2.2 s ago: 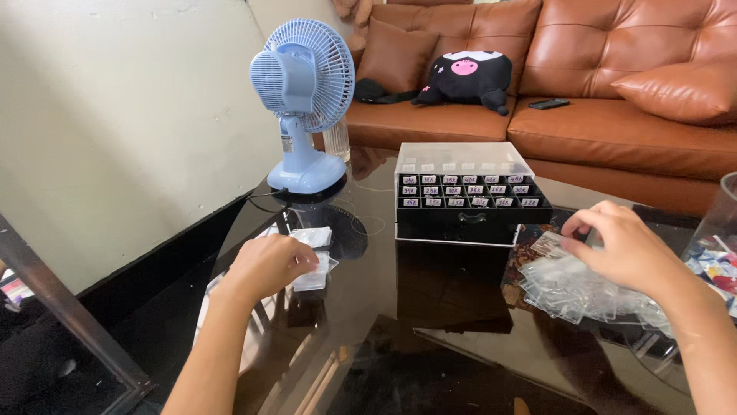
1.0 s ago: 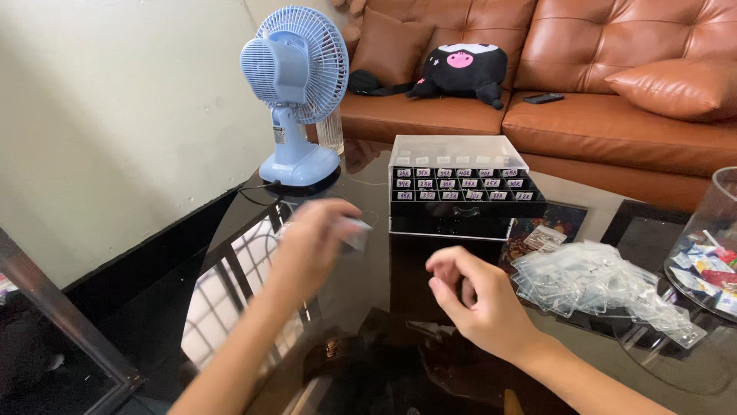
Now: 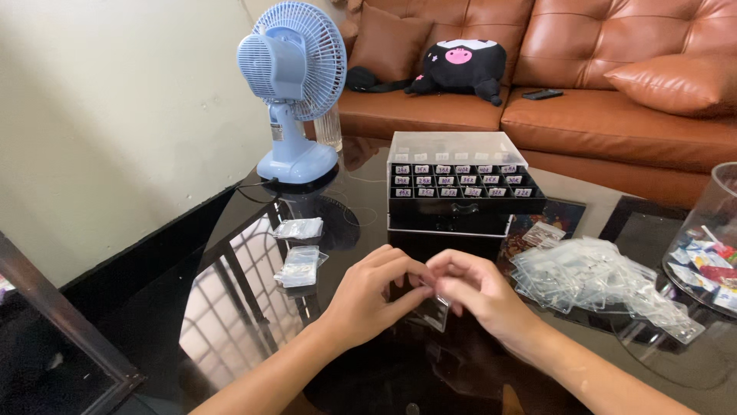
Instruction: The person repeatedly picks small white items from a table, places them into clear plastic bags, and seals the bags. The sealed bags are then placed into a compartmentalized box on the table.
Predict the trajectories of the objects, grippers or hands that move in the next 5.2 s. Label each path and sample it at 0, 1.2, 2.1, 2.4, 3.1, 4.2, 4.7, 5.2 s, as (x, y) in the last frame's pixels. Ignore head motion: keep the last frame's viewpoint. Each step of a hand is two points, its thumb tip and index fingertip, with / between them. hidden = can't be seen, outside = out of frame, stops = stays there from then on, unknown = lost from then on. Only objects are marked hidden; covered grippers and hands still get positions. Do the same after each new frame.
small clear zip bag: (431, 309) (417, 304) (424, 296) (429, 275) (420, 306) (410, 280) (412, 270) (405, 265)
left hand: (432, 292)/(431, 286) (425, 288)/(430, 275) (417, 275)/(425, 281) (426, 291)/(433, 270) (423, 282)/(423, 287) (430, 292)/(428, 268) (415, 266)/(417, 258) (406, 259)/(408, 253)
right hand: (435, 281)/(423, 282) (427, 284)/(423, 265) (431, 287)/(423, 290) (433, 269)/(434, 260) (426, 289)/(436, 302) (424, 284)/(423, 301) (460, 235)/(454, 245) (455, 192)/(454, 196)

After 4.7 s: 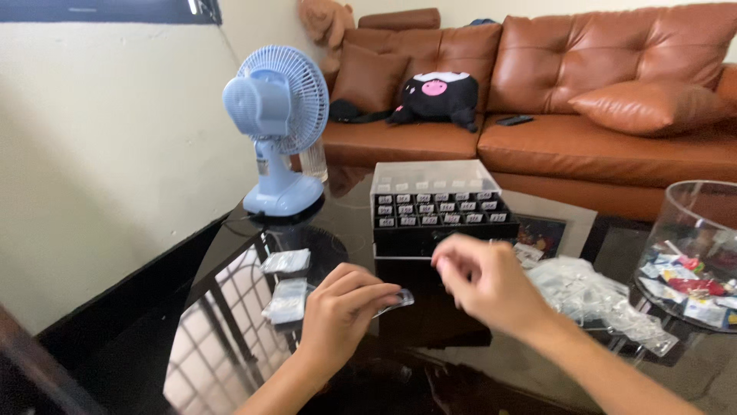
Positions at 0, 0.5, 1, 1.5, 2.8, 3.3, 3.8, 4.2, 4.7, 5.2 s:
small clear zip bag: (395, 301) (389, 295) (387, 297) (390, 300) (387, 315) (404, 321) (405, 329) (407, 334) (405, 321) (403, 319)
tiny white item: hidden hidden hidden (452, 223) (398, 302) (403, 332) (405, 339) (407, 334) (410, 329) (407, 324)
left hand: (397, 297)/(399, 289) (389, 290)/(391, 284) (389, 291)/(391, 287) (391, 295)/(393, 291) (400, 302)/(393, 299) (392, 300)/(397, 297) (397, 307)/(399, 307) (402, 314)/(398, 318) (395, 301)/(394, 299) (394, 300)/(393, 298)
right hand: (439, 264)/(434, 274) (434, 222)/(433, 225) (451, 219)/(453, 219) (457, 222)/(452, 225) (401, 312)/(396, 308) (413, 301)/(413, 282) (406, 312)/(405, 308) (406, 311)/(406, 318) (411, 304)/(411, 306) (413, 301)/(410, 303)

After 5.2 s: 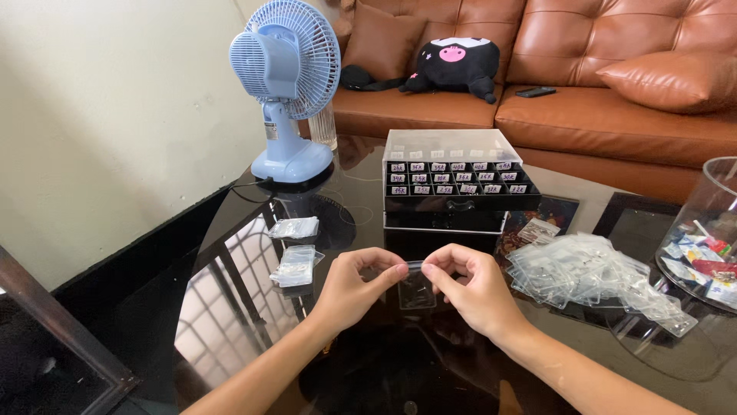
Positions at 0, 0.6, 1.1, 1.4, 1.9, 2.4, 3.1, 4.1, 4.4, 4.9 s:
small clear zip bag: (416, 287) (416, 286) (416, 302) (419, 297) (424, 304) (414, 303) (408, 287) (412, 297) (421, 284) (522, 251)
left hand: (408, 268)/(406, 266) (408, 265)/(408, 268) (414, 275)/(415, 276) (410, 273)/(410, 275) (412, 276)/(413, 286) (412, 277)/(413, 282) (401, 265)/(404, 263) (405, 273)/(409, 272) (405, 265)/(408, 263) (297, 252)/(299, 258)
right hand: (427, 270)/(424, 272) (430, 271)/(426, 270) (417, 279)/(421, 283) (420, 279)/(417, 276) (419, 276)/(424, 289) (417, 278)/(420, 287) (424, 269)/(417, 269) (421, 276)/(418, 275) (435, 267)/(427, 266) (531, 241)/(527, 247)

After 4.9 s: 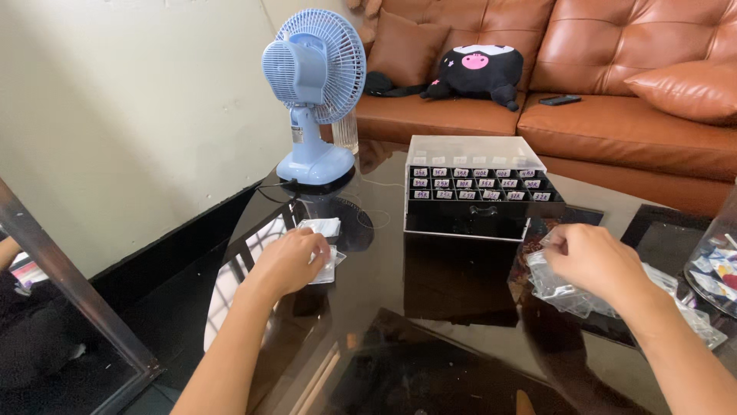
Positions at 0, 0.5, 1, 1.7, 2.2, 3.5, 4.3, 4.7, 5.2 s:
small clear zip bag: hidden (319, 265) (319, 263) (303, 234) (423, 292) (443, 280) (443, 278) (445, 271) (439, 268)
left hand: (321, 252)/(322, 258) (331, 267)/(327, 253) (327, 281)/(325, 266) (303, 226)/(302, 228) (444, 278)/(442, 269) (459, 286)/(457, 259) (444, 254)/(449, 268) (447, 257)/(443, 263) (442, 255)/(438, 258)
right hand: (555, 251)/(550, 257) (522, 258)/(526, 271) (481, 286)/(497, 298) (474, 290)/(490, 302) (452, 270)/(440, 278) (455, 274)/(457, 281) (459, 269)/(462, 279) (524, 185)/(522, 182) (503, 197)/(498, 196)

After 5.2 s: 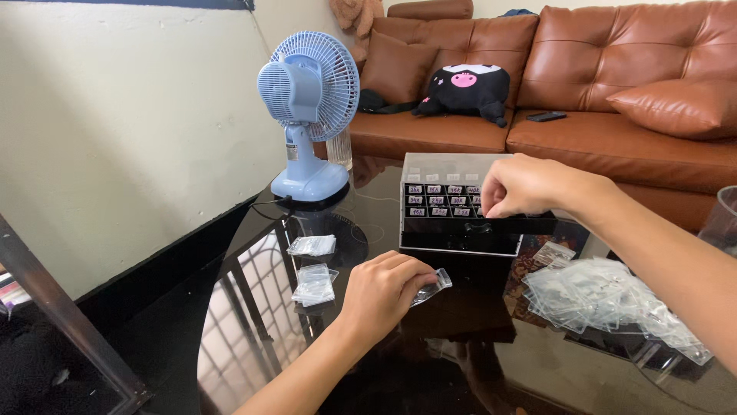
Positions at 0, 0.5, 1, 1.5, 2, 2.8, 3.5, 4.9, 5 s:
small clear zip bag: (431, 287) (433, 293) (441, 312) (434, 303) (444, 305) (442, 302) (445, 309) hidden hidden
tiny white item: (486, 217) (479, 193) (450, 296) (447, 285) (445, 297) (441, 315) (445, 318) hidden hidden
left hand: (433, 273)/(429, 276) (436, 278)/(435, 278) (448, 298)/(449, 297) (442, 289)/(439, 284) (446, 295)/(443, 289) (436, 284)/(438, 283) (441, 291)/(440, 290) (314, 287)/(312, 292) (311, 275)/(309, 278)
right hand: (491, 215)/(487, 213) (485, 197)/(485, 193) (454, 294)/(451, 294) (455, 295)/(443, 294) (456, 290)/(451, 285) (454, 284)/(452, 284) (450, 294)/(448, 293) (501, 292)/(504, 303) (484, 304)/(488, 307)

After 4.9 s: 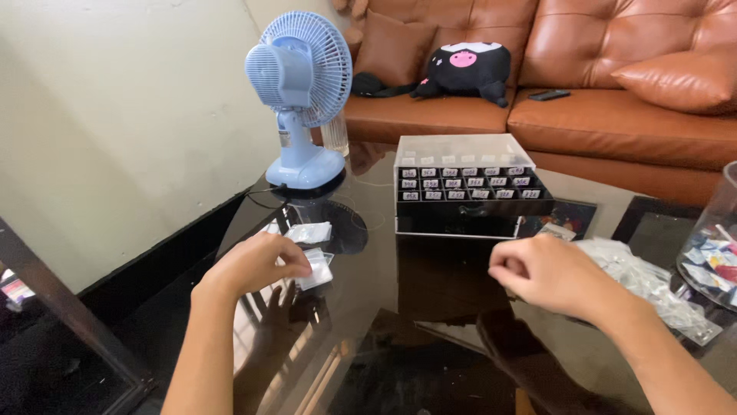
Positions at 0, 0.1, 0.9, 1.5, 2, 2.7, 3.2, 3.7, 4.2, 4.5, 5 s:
small clear zip bag: (313, 269) (311, 268) (430, 305) (422, 310) (427, 324) (452, 285) (447, 283) (432, 268) (434, 274) stops
left hand: (307, 273)/(306, 278) (305, 261)/(303, 264) (435, 278)/(433, 279) (432, 286)/(428, 287) (443, 293)/(442, 294) (449, 303)/(452, 271) (445, 277)/(453, 267) (429, 264)/(433, 255) (432, 270)/(435, 261) stops
right hand: (496, 274)/(500, 284) (480, 286)/(483, 289) (442, 274)/(446, 292) (435, 286)/(437, 303) (436, 300)/(434, 304) (448, 288)/(449, 294) (446, 271)/(435, 279) (494, 213)/(488, 211) (481, 215)/(481, 215) (487, 198)/(494, 195) (483, 200)/(481, 197)

